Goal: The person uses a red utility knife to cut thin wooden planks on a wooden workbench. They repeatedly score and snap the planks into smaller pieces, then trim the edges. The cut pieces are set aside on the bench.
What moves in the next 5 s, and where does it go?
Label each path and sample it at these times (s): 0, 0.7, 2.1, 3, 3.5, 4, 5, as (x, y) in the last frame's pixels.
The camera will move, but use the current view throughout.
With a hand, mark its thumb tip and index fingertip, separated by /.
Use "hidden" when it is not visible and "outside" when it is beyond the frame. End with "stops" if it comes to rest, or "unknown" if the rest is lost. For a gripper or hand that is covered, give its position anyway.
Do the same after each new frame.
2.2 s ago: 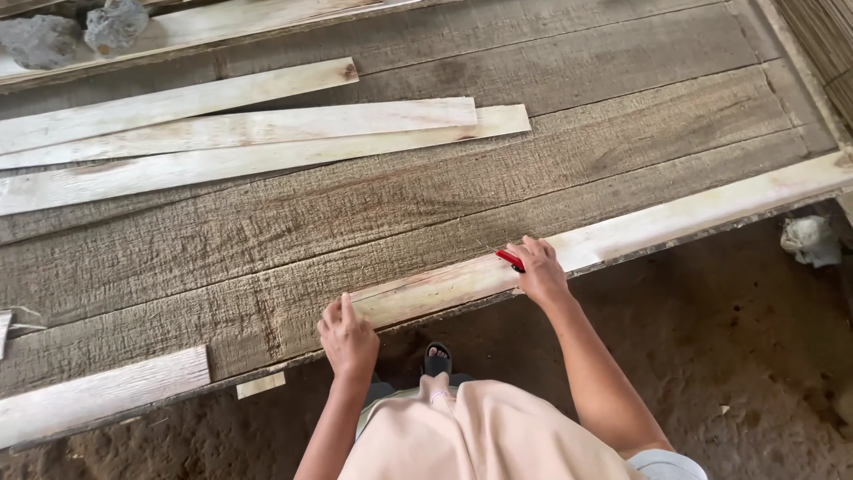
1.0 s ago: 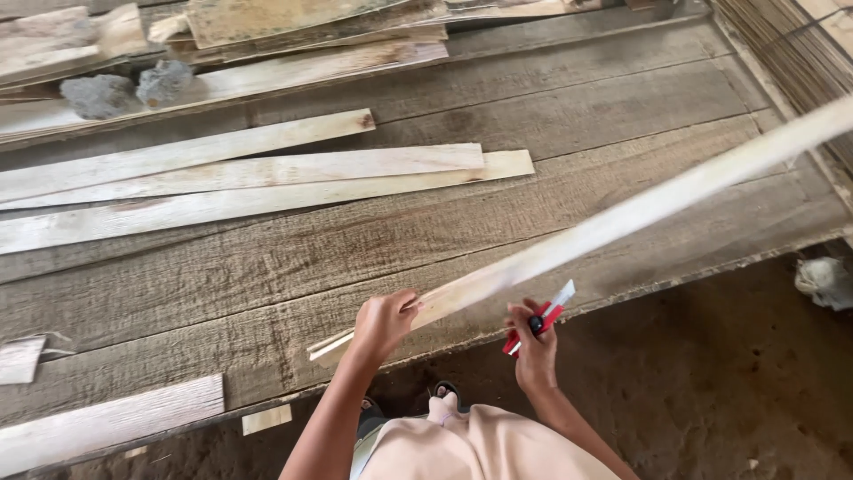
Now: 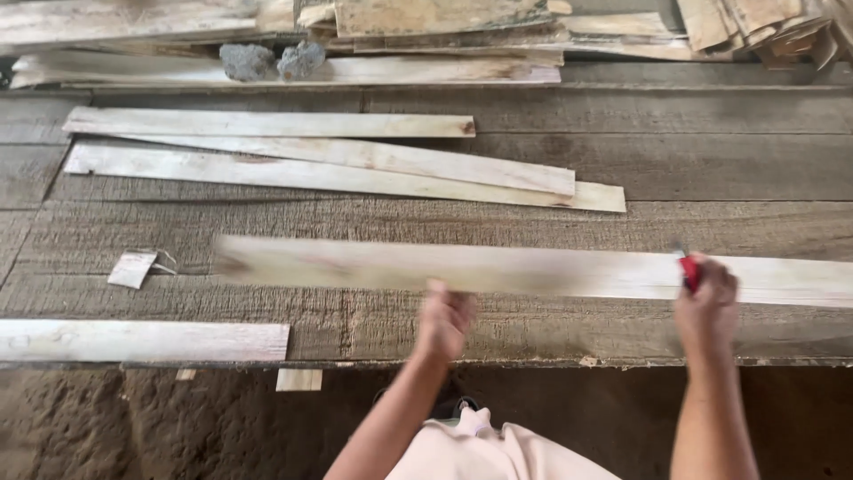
red utility knife: (688, 269) (565, 305) (611, 312) (528, 240) (401, 161) (397, 187) (350, 139)
long pale plank with a brown-stained end: (560, 272) (627, 312) (673, 330) (625, 329) hidden hidden hidden
long pale plank with pinkish grain: (346, 155) (346, 155) (346, 155) (346, 155) (308, 120) (263, 124) (167, 164)
pale plank with a dark knot at its tip: (273, 124) (273, 124) (273, 124) (273, 124) (273, 124) (273, 124) (165, 102)
left hand: (438, 282)/(457, 284) (355, 323)/(347, 314) (410, 345)/(413, 319) (410, 329)/(417, 315) (322, 280)/(328, 270) (286, 208)/(290, 199) (264, 230)/(263, 239)
right hand: (685, 269)/(692, 252) (568, 322)/(571, 294) (630, 334)/(617, 316) (517, 251)/(538, 251) (400, 177)/(406, 147) (390, 204)/(399, 173) (353, 163)/(354, 130)

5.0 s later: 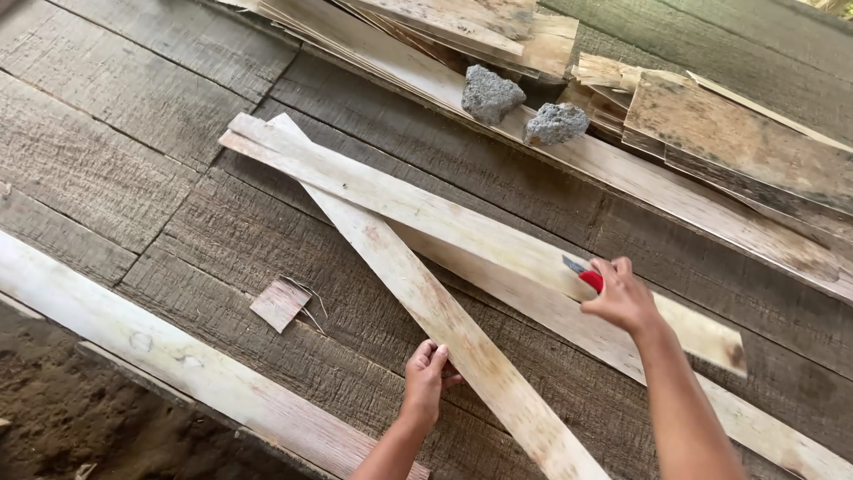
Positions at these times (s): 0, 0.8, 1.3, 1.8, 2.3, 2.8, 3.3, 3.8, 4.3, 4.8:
red utility knife: (588, 276) (635, 466) (718, 460) (609, 432) outside (636, 448) (655, 460) outside (568, 375) (474, 223)
long pale plank with pinkish grain: (433, 309) (455, 351) (514, 364) (487, 360) (372, 281) (428, 331) (485, 344) (435, 349) (338, 213) (360, 150)
pale plank with a dark knot at its tip: (473, 233) (555, 363) stops
left hand: (446, 345)/(445, 360) (492, 416)/(493, 426) (468, 388)/(454, 371) (498, 388)/(486, 374) (354, 301)/(342, 290) (443, 361)/(434, 345) (506, 398)/(480, 375) (497, 402)/(494, 416) (415, 279)/(409, 285) (390, 293)/(391, 275)
right hand: (583, 313)/(593, 263) outside/(616, 454) (706, 466)/(716, 448) (591, 464)/(601, 407) (551, 479)/(540, 444) (637, 472)/(624, 443) (658, 477)/(645, 472) outside (544, 382)/(553, 330) (460, 231)/(462, 202)

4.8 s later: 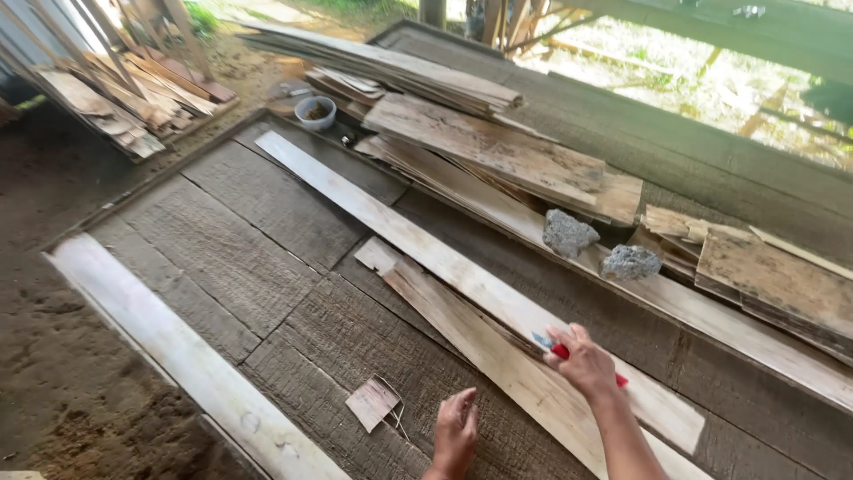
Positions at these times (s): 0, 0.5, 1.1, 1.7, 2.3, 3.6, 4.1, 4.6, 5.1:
red utility knife: (562, 351) (541, 292) (539, 288) (629, 331) (640, 331) (675, 340) (664, 339) (654, 328) outside
long pale plank with pinkish grain: (460, 273) (451, 223) (437, 208) (435, 198) (436, 202) (442, 200) (448, 204) (446, 204) (464, 225)
pale plank with a dark knot at its tip: (513, 373) (513, 373) (513, 373) (513, 373) (513, 373) (513, 373) (513, 373) (513, 373) (596, 437)
left hand: (474, 410)/(476, 391) (487, 298)/(482, 278) (483, 255)/(467, 245) (471, 246)/(450, 230) (470, 243)/(446, 227) (464, 232)/(440, 220) (467, 239)/(444, 224) (463, 242)/(441, 222) (537, 454)/(541, 441)
right hand: (549, 357)/(550, 329) (528, 295)/(528, 273) (527, 290)/(531, 270) (609, 335)/(634, 329) (620, 336)/(640, 330) (650, 328)/(658, 325) (643, 330)/(660, 332) (642, 335)/(662, 326) outside/(647, 458)

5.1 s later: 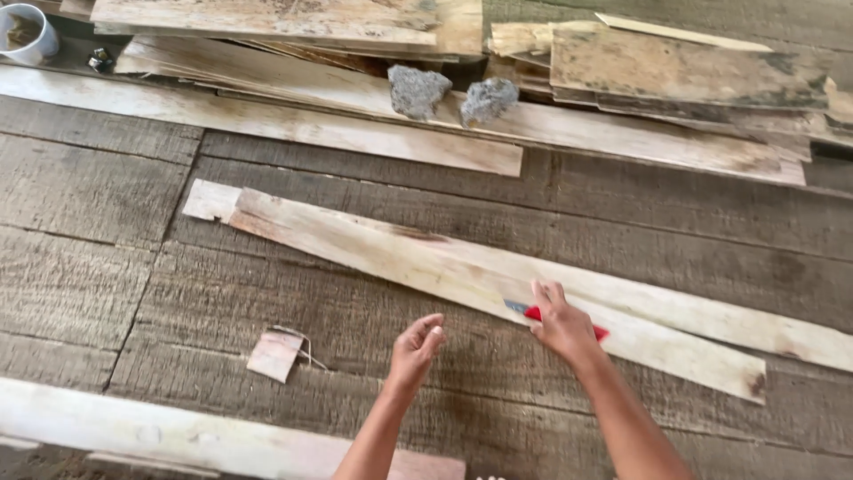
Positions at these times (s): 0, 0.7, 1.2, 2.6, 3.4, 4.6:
red utility knife: (537, 315) (626, 316) (653, 315) (739, 371) (736, 395) (658, 354)
pale plank with a dark knot at its tip: (486, 291) (561, 392) (563, 384) stops
long pale plank with a notch and dark streak: (533, 271) (510, 268) (575, 291) (427, 307) (402, 317) (435, 329)
left hand: (439, 330)/(441, 315) (529, 404)/(540, 427) (533, 369)/(524, 357) (349, 356)/(349, 351) (436, 324)/(421, 305) (636, 357)/(623, 318)
right hand: (535, 333)/(536, 285) (624, 340)/(629, 283) (647, 361)/(648, 313) (730, 362)/(737, 361) (714, 381)/(725, 379) (650, 355)/(654, 359)

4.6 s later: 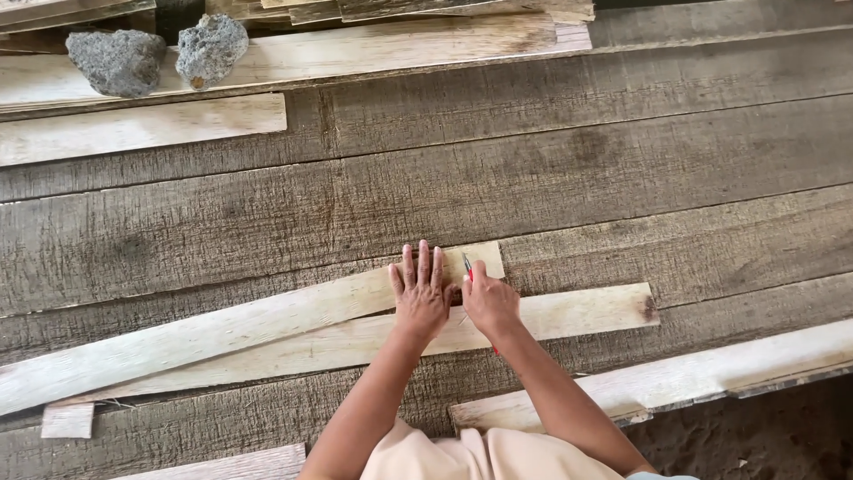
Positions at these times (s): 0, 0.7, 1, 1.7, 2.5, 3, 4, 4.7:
red utility knife: (472, 277) (467, 275) (466, 276) (472, 285) (537, 327) (698, 373) (820, 38) outside
left hand: (454, 286)/(438, 250) (455, 291)/(448, 251) (456, 291)/(448, 251) (461, 288)/(448, 250) (462, 293)/(446, 260) (540, 381)/(538, 357) outside (808, 56)/(802, 41)
right hand: (462, 282)/(472, 283) (460, 278)/(467, 279) (460, 280)/(468, 281) (466, 294)/(472, 295) (541, 343)/(530, 317) (691, 368)/(694, 367) (812, 45)/(810, 42) outside

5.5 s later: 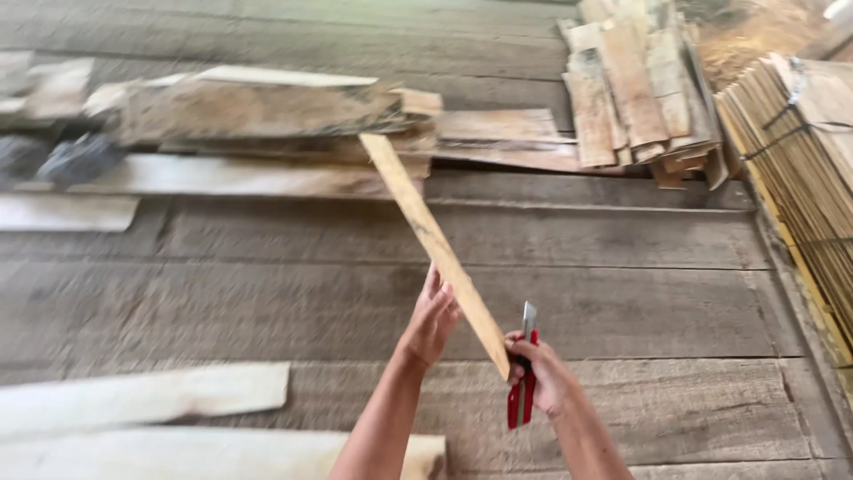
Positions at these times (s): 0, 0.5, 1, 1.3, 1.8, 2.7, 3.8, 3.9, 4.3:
red utility knife: (524, 369) outside (356, 460) (423, 446) (283, 458) (388, 384) (265, 448) (244, 458) (228, 461)
pale plank with a dark knot at its tip: (200, 453) (200, 453) (236, 438) (275, 440) (267, 456) (326, 339) (332, 278) stops
short orange-brown wooden slat: (437, 251) (144, 416) (108, 401) (187, 371) (136, 352) (30, 381) (217, 402) (220, 402) (224, 398)
left hand: (451, 291)/(449, 257) (168, 443)/(145, 410) (140, 452)/(89, 409) (209, 407)/(165, 371) (139, 385)/(118, 359) (22, 450)/(11, 399) (206, 424)/(212, 381) (215, 420)/(226, 380) (211, 425)/(217, 385)
right hand: (505, 343)/(508, 342) outside/(317, 444) outside/(354, 439) (422, 476)/(412, 414) outside/(282, 430) (373, 396)/(381, 338) (243, 465)/(261, 437) (229, 472)/(252, 434) (226, 469)/(240, 425)

